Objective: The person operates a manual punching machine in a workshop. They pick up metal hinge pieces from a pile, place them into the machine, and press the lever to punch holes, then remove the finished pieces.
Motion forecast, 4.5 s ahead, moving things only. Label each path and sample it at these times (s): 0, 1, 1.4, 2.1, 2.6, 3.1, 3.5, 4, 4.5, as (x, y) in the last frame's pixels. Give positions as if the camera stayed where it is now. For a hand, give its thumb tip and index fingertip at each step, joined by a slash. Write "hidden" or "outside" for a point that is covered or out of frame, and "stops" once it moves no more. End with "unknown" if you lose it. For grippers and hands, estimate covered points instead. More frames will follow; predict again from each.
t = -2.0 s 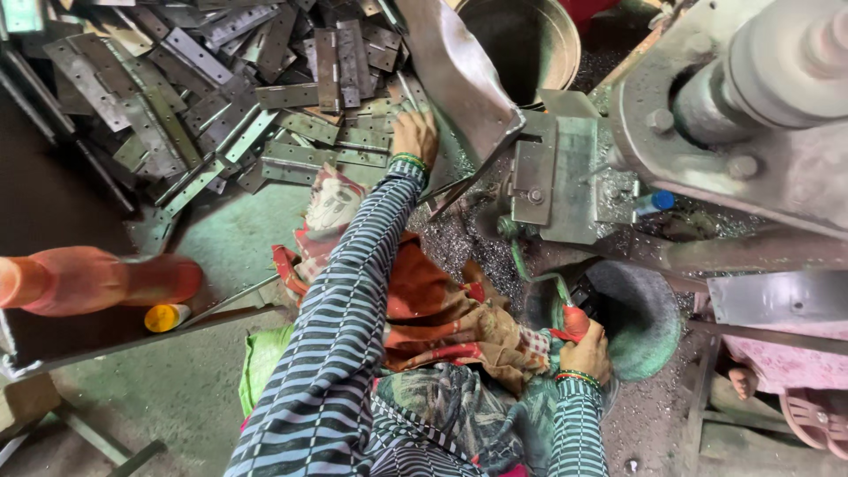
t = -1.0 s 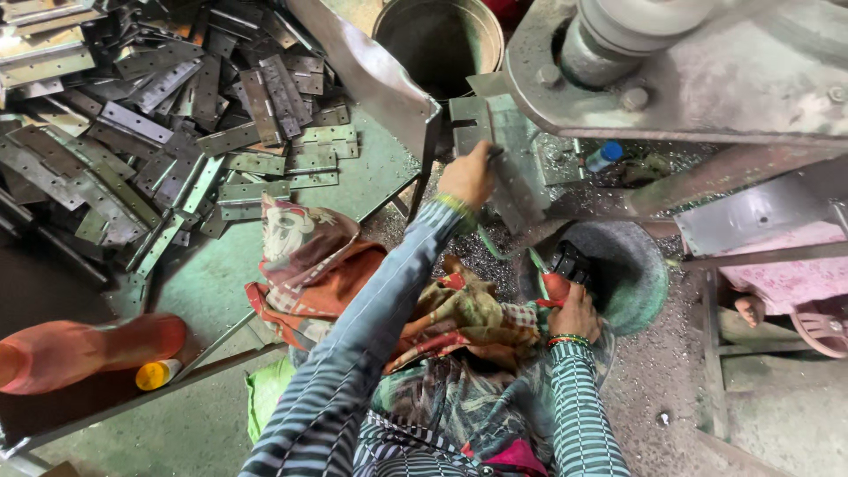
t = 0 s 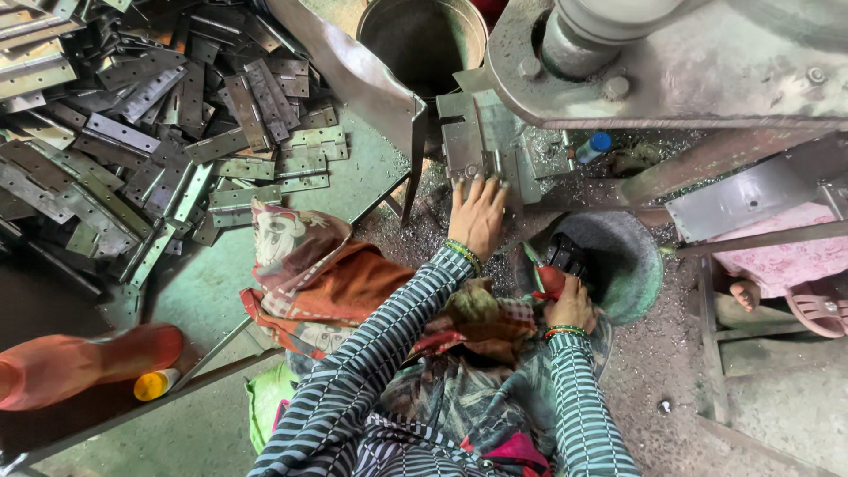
steel butt hinge: (501, 183) (505, 168) (506, 174) (505, 165) (502, 161) (512, 147) (503, 156) (503, 151) (505, 143)
left hand: (498, 220)/(500, 183) (513, 198)/(497, 155) (512, 208)/(497, 164) (503, 209)/(497, 162) (495, 202)/(495, 165) (506, 192)/(507, 155) (494, 201)/(496, 165) (495, 198)/(497, 166) (496, 195)/(498, 157)

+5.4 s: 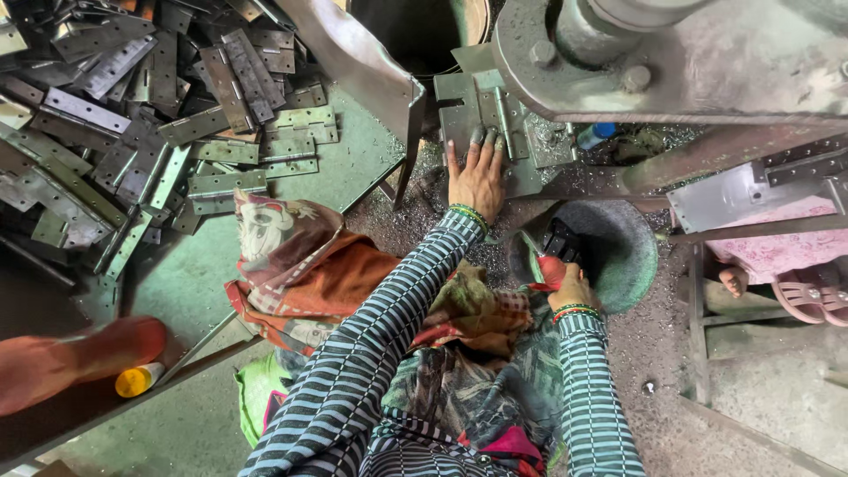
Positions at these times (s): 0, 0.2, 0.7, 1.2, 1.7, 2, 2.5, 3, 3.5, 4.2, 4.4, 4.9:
steel butt hinge: (504, 123) (507, 118) (506, 122) (504, 119) (504, 115) (506, 119) (501, 105) (495, 90) (514, 177) (511, 167) (513, 166) (511, 152)
left hand: (497, 176)/(497, 137) (499, 179)/(500, 136) (496, 177)/(500, 138) (496, 177)/(497, 136) (493, 170)/(496, 133) (496, 174)/(499, 140) (488, 160)/(497, 122) (488, 140)/(493, 103) (497, 200)/(511, 179) (530, 211)/(530, 171) (517, 200)/(504, 160) (509, 194)/(500, 151)

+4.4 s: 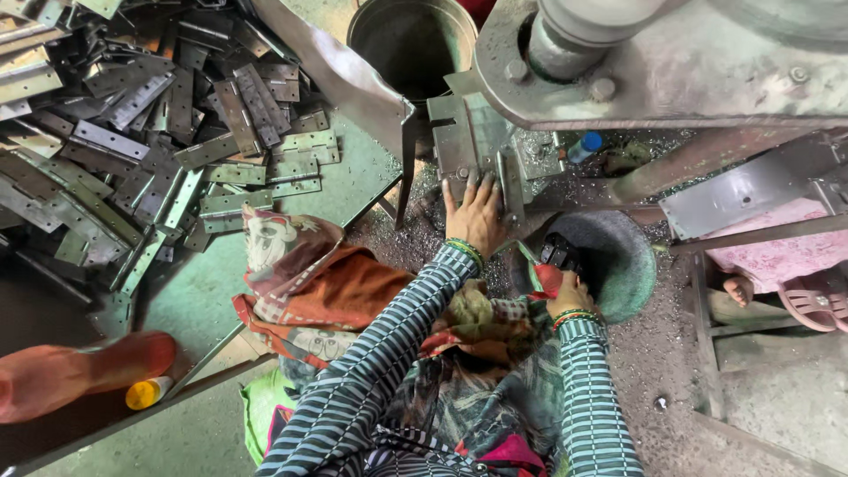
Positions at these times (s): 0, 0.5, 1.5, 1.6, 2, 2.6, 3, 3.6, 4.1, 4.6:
steel butt hinge: (504, 186) (501, 172) (496, 158) (496, 156) (494, 160) (492, 156) (495, 141) stops
left hand: (509, 217)/(495, 180) (501, 212)/(491, 171) (493, 203)/(487, 161) (492, 203)/(487, 160) (492, 204)/(485, 161) (490, 203)/(486, 160) (493, 183)/(488, 145) (483, 176)/(486, 143) (484, 177)/(489, 145) (481, 181)/(487, 151)

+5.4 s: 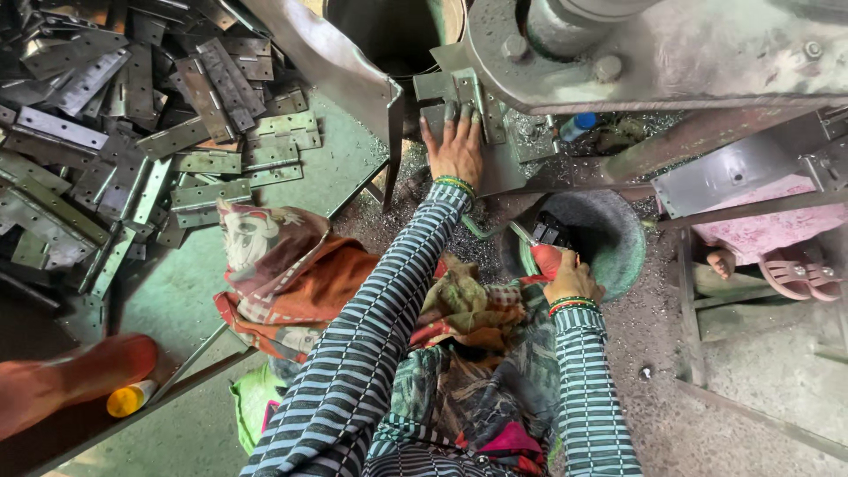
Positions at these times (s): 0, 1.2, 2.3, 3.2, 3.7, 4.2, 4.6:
left hand: (466, 147)/(475, 116) (460, 143)/(472, 108) (462, 153)/(469, 119) (461, 153)/(470, 118) (465, 152)/(472, 114) (467, 158)/(474, 123) (468, 162)/(475, 136)
right hand: (548, 286)/(567, 257) (539, 288)/(557, 261) (531, 287)/(553, 256) (539, 289)/(557, 260) (538, 285)/(555, 256) (539, 289)/(557, 256) (543, 289)/(557, 259)

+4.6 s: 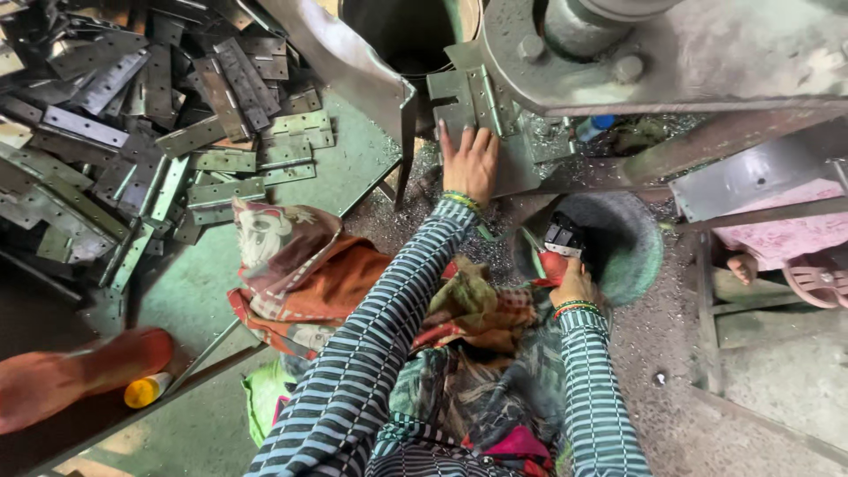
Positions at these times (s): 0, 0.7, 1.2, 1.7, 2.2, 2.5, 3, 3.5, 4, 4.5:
green lever with red handle: (553, 265) (567, 254) (619, 277) (569, 249) (568, 251) stops
shiny steel butt hinge: (166, 187) (166, 187) (166, 187) (166, 187) (166, 187) (166, 187) (172, 154) (181, 158) (220, 124) (223, 125)
left hand: (484, 160)/(491, 134) (433, 165)/(441, 143) (138, 256)/(76, 218) (199, 202)/(162, 187) (188, 195)/(168, 180) (201, 204)/(174, 182) (191, 188)/(181, 179) (201, 189)/(181, 184) (245, 173)/(231, 155) (249, 182)/(244, 159)
right hand: (558, 290)/(572, 260) (574, 277)/(586, 251) (625, 306)/(642, 275) (571, 272)/(586, 249) (569, 272)/(583, 248) (568, 275)/(583, 249) (565, 274)/(581, 249) stops

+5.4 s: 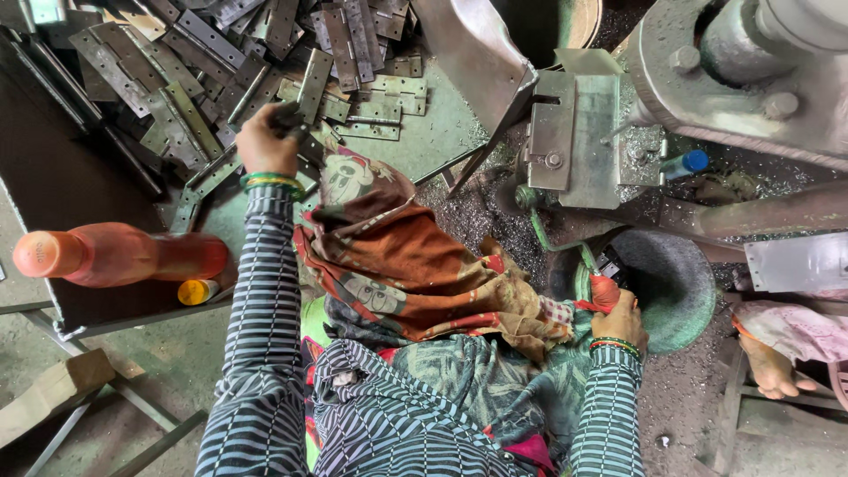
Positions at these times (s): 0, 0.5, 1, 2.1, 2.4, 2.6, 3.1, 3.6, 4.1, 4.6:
steel butt hinge: (294, 135) (308, 123) (475, 114) (577, 186) (585, 180) (590, 173) (586, 170) stops
left hand: (295, 133)/(289, 111) (299, 115)/(294, 95) (475, 113)/(471, 94) (560, 208)/(573, 173) (579, 213)/(585, 168) (592, 200)/(586, 152) (580, 210)/(579, 156) (577, 211)/(577, 157) (588, 201)/(580, 151) (582, 214)/(578, 160)

